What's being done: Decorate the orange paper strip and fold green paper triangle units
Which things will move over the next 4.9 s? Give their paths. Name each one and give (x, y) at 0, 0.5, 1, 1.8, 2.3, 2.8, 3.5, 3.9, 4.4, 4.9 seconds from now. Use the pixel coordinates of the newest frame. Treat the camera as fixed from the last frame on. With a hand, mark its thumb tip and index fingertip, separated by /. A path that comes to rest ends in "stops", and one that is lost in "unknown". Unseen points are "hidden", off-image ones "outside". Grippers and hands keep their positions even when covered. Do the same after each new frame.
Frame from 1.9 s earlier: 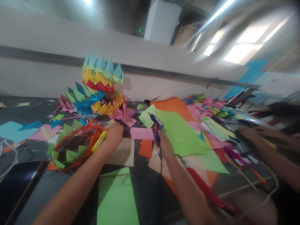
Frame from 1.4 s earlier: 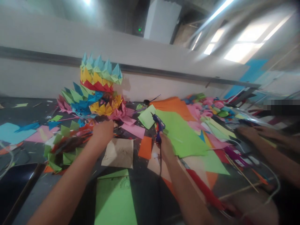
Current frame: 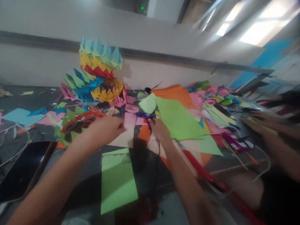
light green paper rectangle: (118, 179) (120, 172) (118, 174) (117, 174) (114, 176) (113, 179) (110, 189) (110, 189) (113, 178) (113, 175)
clear plastic ruler: (122, 159) (129, 159) (116, 167) (122, 157) (121, 159) (121, 161) (121, 162) (120, 162) (119, 161) (118, 160)
dark red pen: hidden hidden hidden hidden hidden (81, 106) (147, 175) (159, 194) (152, 177) (142, 161)
left hand: (124, 130)/(119, 131) (121, 187)/(119, 168) (116, 191)/(119, 173) (72, 125)/(71, 126) (85, 128)/(83, 124) (85, 97)/(82, 97) (132, 169)/(137, 160) (128, 193)/(127, 194) (113, 172)/(114, 175) (115, 173)/(121, 170)

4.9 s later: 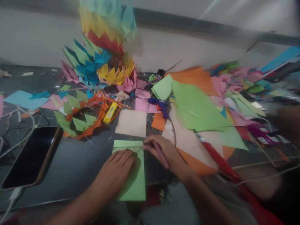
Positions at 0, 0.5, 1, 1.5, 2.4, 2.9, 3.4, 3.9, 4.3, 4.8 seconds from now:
light green paper rectangle: (130, 169) (128, 167) (126, 165) (127, 163) (129, 162) (128, 163) (129, 163) (126, 162) stops
clear plastic ruler: (134, 152) (132, 150) (132, 148) (132, 147) stops
dark red pen: (160, 154) (156, 140) (161, 162) (161, 163) (161, 162) (161, 162) (170, 147) (146, 133) stops
right hand: (143, 147)/(146, 144) (145, 135)/(148, 135) (147, 152)/(146, 150) (148, 151)/(147, 151) (151, 150)/(147, 149) (150, 150)/(148, 149) (156, 138)/(147, 134) (135, 129)/(127, 134) (135, 129)/(128, 133) (134, 131)/(129, 132)

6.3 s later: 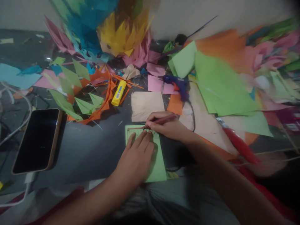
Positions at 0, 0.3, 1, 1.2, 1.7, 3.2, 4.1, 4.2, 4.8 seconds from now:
light green paper rectangle: (144, 153) (145, 152) (144, 153) (144, 153) (145, 153) (148, 155) (147, 155) (147, 155) (152, 157)
clear plastic ruler: (148, 133) (148, 133) (148, 133) (148, 133) (148, 133) (153, 134) (152, 135) (153, 135) (156, 139)
dark red pen: (161, 121) (166, 119) (167, 118) (172, 116) (175, 116) (192, 123) (181, 129) (180, 131) (182, 134)
left hand: (151, 148)/(151, 146) (152, 148)/(152, 146) (151, 148)/(152, 147) (151, 148)/(152, 147) (151, 148)/(152, 147) (151, 149)/(155, 146) (150, 149)/(152, 149) (150, 149)/(152, 149) (135, 171)/(145, 160)
right hand: (148, 124)/(147, 127) (154, 121)/(154, 126) (156, 120)/(156, 125) (159, 117)/(158, 122) (161, 113)/(157, 116) (181, 124)/(168, 120) (168, 136)/(163, 124) (167, 138)/(164, 125) (174, 148)/(172, 134)

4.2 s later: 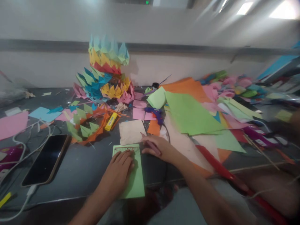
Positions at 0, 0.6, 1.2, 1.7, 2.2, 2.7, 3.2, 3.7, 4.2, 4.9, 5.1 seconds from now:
light green paper rectangle: (128, 170) (130, 170) (138, 155) stops
clear plastic ruler: (133, 151) (134, 154) (146, 141) (137, 149) (137, 150) stops
dark red pen: (152, 146) (154, 149) (159, 142) (160, 156) stops
left hand: (130, 163)/(133, 165) (115, 182)/(124, 171) (139, 173)/(145, 167) (130, 169)/(135, 167) (122, 160)/(128, 159) (119, 167)/(134, 158) (121, 166)/(134, 158) (122, 166)/(134, 157) stops
right hand: (142, 153)/(140, 142) (149, 162)/(146, 149) (149, 143)/(149, 136) (149, 155)/(149, 153) (150, 156)/(151, 156) (150, 157)/(149, 155) stops

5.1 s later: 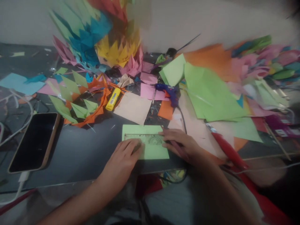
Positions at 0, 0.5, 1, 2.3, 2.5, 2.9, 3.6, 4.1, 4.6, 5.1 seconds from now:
light green paper rectangle: (144, 141) (144, 141) (144, 141) (144, 141) (144, 141) (144, 141) (144, 141) (145, 145) (144, 148) (144, 151)
clear plastic ruler: (148, 139) (148, 139) (146, 138) (148, 139) (148, 139) (149, 140) (169, 128) (169, 115) (159, 129) (154, 140)
dark red pen: (176, 146) (179, 132) (140, 129) (165, 125) (165, 124) (182, 137) (207, 140) (203, 130) (190, 142) (183, 146)
left hand: (131, 154)/(144, 146) (135, 151)/(143, 145) (135, 150)/(143, 143) (130, 151)/(143, 146) (129, 152)/(143, 145) (130, 153)/(145, 146) (110, 131)/(124, 126) (133, 149)/(144, 144) (127, 159)/(140, 147) (127, 155)/(144, 145)
right hand: (164, 144)/(162, 141) (165, 127)/(160, 123) (134, 134)/(128, 133) (156, 130)/(156, 132) (155, 131)/(155, 132) (172, 132)/(164, 128) (187, 143)/(189, 134) (186, 132)/(188, 124) (176, 145)/(179, 135) (171, 147)/(172, 140)

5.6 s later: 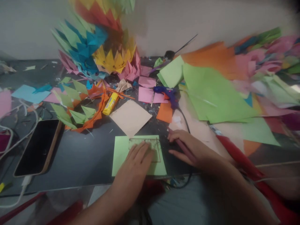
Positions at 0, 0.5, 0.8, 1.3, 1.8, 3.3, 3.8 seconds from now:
dark red pen: (183, 147) (182, 147) (182, 147) (145, 135) (180, 135) (147, 128) (144, 131)
left hand: (135, 164)/(153, 152) (136, 163)/(153, 150) (135, 163)/(153, 150) (141, 160)/(153, 149) (142, 166)/(154, 150) (142, 161)/(154, 148) (142, 162)/(153, 148)
right hand: (171, 150)/(170, 142) (172, 147)/(170, 142) (172, 148)/(170, 142) (137, 135)/(133, 135) (168, 147)/(170, 138) (136, 124)/(133, 136) (133, 130)/(132, 138)

